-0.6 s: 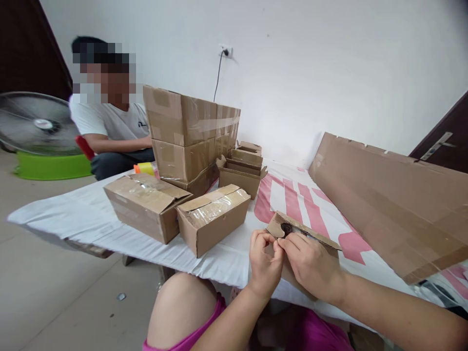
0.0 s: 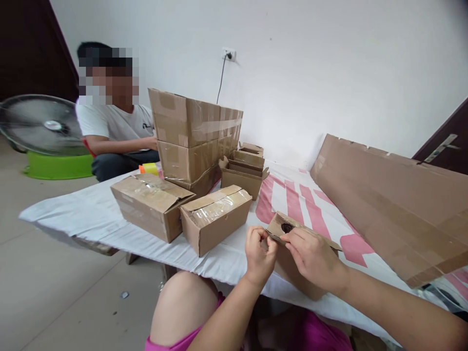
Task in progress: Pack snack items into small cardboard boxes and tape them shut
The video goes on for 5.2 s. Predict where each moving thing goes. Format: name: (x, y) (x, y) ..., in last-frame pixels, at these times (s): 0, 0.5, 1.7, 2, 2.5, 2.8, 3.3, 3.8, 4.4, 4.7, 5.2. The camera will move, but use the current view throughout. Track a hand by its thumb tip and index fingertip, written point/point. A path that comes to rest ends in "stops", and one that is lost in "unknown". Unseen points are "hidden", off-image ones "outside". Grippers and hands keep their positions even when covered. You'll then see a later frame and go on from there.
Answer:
small cardboard box with notched flaps: (302, 258) (303, 260) (305, 258) (310, 257) (323, 251) (328, 250) (328, 257) (321, 262) (316, 259) (326, 255) (322, 257)
left hand: (267, 238)/(268, 243) (270, 232)/(270, 239) (255, 232)/(252, 236) (252, 230)/(246, 228) (250, 236)/(250, 240) (268, 245)/(276, 251) (278, 260)/(294, 257) (277, 257)/(285, 262) (265, 232)/(261, 226) (270, 237)/(272, 231) (275, 248)/(290, 241)
right hand: (291, 242)/(280, 242) (292, 241)/(282, 240) (300, 225)/(292, 227) (316, 229)/(306, 232) (316, 300)/(306, 286) (319, 293)/(309, 281) (332, 254)/(325, 250) (322, 267)/(319, 255) (323, 263)/(320, 251) (338, 244)/(329, 241) unknown

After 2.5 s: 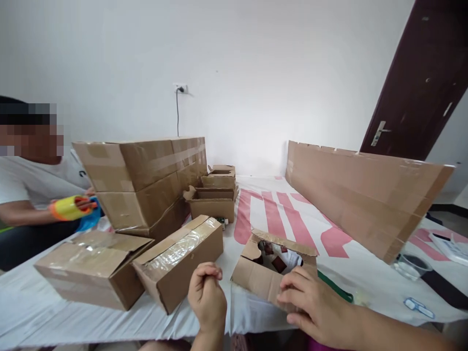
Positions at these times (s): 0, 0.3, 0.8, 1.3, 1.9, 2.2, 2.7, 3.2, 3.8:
small cardboard box with notched flaps: (275, 270) (276, 269) (278, 279) (275, 286) (276, 281) (281, 276) (282, 276) (283, 269) (269, 240)
white Super Meal snack pouch: (282, 259) (282, 259) (282, 259) (282, 259) (282, 259) (282, 259) (282, 259) (288, 255) (322, 228)
left hand: (216, 271)/(215, 277) (237, 275)/(246, 279) (253, 287)/(269, 277) (252, 284)/(261, 286) (229, 262)/(226, 256) (239, 265)/(243, 256) (249, 275)/(263, 260) (257, 280)/(270, 267) (254, 252)/(262, 251)
right hand: (292, 322)/(280, 309) (293, 312)/(282, 302) (298, 263)/(292, 262) (296, 279)/(290, 267) (299, 272)/(293, 261) (306, 249)/(297, 248) unknown

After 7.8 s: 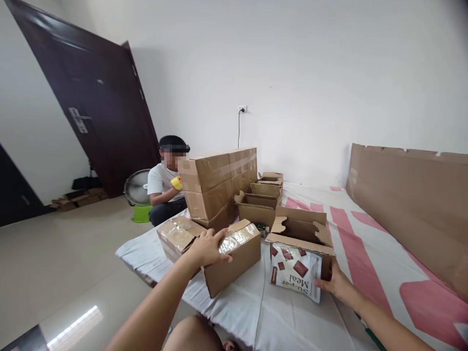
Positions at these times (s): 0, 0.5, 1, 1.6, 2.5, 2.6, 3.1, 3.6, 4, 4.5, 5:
small cardboard box with notched flaps: (301, 239) (301, 239) (296, 236) (260, 233) (256, 232) (255, 231) (254, 225) (255, 214) stops
white Super Meal snack pouch: (295, 271) (296, 272) (296, 273) (290, 269) (270, 253) (263, 253) (261, 244) (255, 229) (249, 225) stops
small cardboard box with clear tape: (231, 255) (212, 276) (202, 274) (202, 274) (202, 274) (202, 274) (202, 274) (202, 274) (202, 274) (202, 274) (239, 269)
left hand: (230, 258)/(227, 229) (212, 270)/(200, 244) (284, 244)/(288, 237) (255, 229)/(256, 224) (274, 280)/(265, 255) (272, 273)/(258, 254) (270, 260)/(252, 241) (261, 239)/(248, 227) (259, 241)/(250, 232) (187, 317)/(156, 303) (237, 295)/(214, 261)
right hand: (315, 278)/(321, 251) (310, 277)/(313, 250) (310, 293)/(312, 267) (309, 290)/(310, 276) (282, 262)/(284, 254) (278, 261)/(278, 256) (278, 264)/(281, 256) (278, 267)/(278, 259) (278, 267)/(276, 262) (276, 273)/(272, 268) (282, 342)/(274, 319)

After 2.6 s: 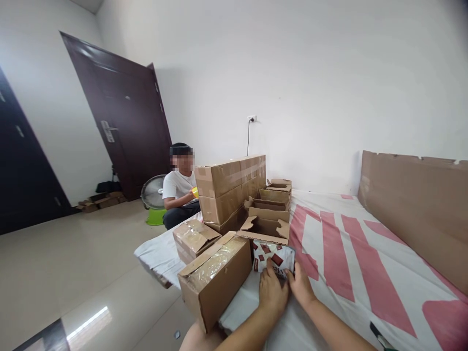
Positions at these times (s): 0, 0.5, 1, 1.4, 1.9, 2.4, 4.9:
small cardboard box with notched flaps: (265, 237) (263, 230) (264, 220) stops
white Super Meal snack pouch: (273, 259) (270, 250) (264, 235) (258, 230) stops
small cardboard box with clear tape: (216, 278) (216, 278) (216, 278) (216, 278) (216, 278) (250, 273) (294, 273)
left hand: (282, 280)/(268, 260) (279, 266)/(262, 247) (271, 246)/(257, 232) (269, 247)/(260, 238) (201, 317)/(174, 300) (248, 300)/(226, 265) outside
right hand: (288, 268)/(288, 263) (288, 271)/(291, 264) (288, 274)/(288, 266) (288, 274)/(286, 269) (286, 281)/(282, 275) outside/(285, 328) unknown

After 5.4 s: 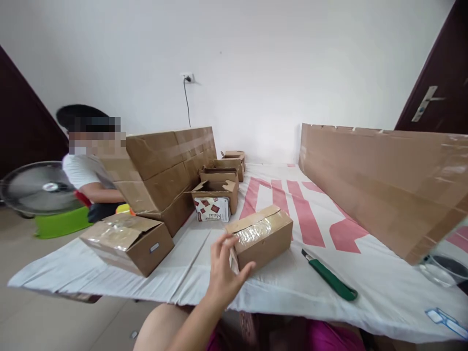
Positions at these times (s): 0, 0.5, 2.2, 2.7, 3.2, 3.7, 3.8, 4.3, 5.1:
small cardboard box with clear tape: (260, 239) (283, 267) (290, 267) (310, 264) (295, 256) (292, 258) (294, 262) (288, 256) (289, 261)
green utility knife: (331, 277) hidden hidden hidden (344, 276) stops
left hand: (252, 264)/(242, 243) (242, 279)/(247, 246) (243, 268)/(246, 248) (237, 289)/(234, 234) (251, 288)/(239, 233) (250, 279)/(237, 233) (250, 278)/(239, 234) (252, 282)/(240, 233) (253, 282)/(242, 233)

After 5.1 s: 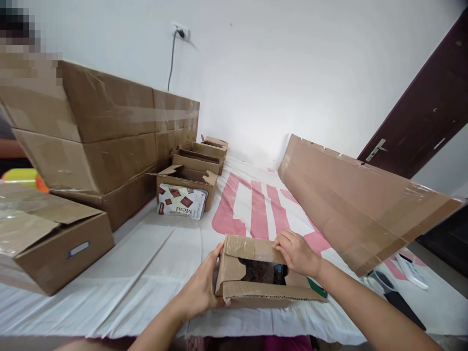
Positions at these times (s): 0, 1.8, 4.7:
left hand: (230, 301)/(224, 239) (229, 302)/(225, 242) (244, 262)/(246, 248)
right hand: (280, 246)/(276, 251) (286, 258)/(284, 264) (395, 317)/(383, 322)

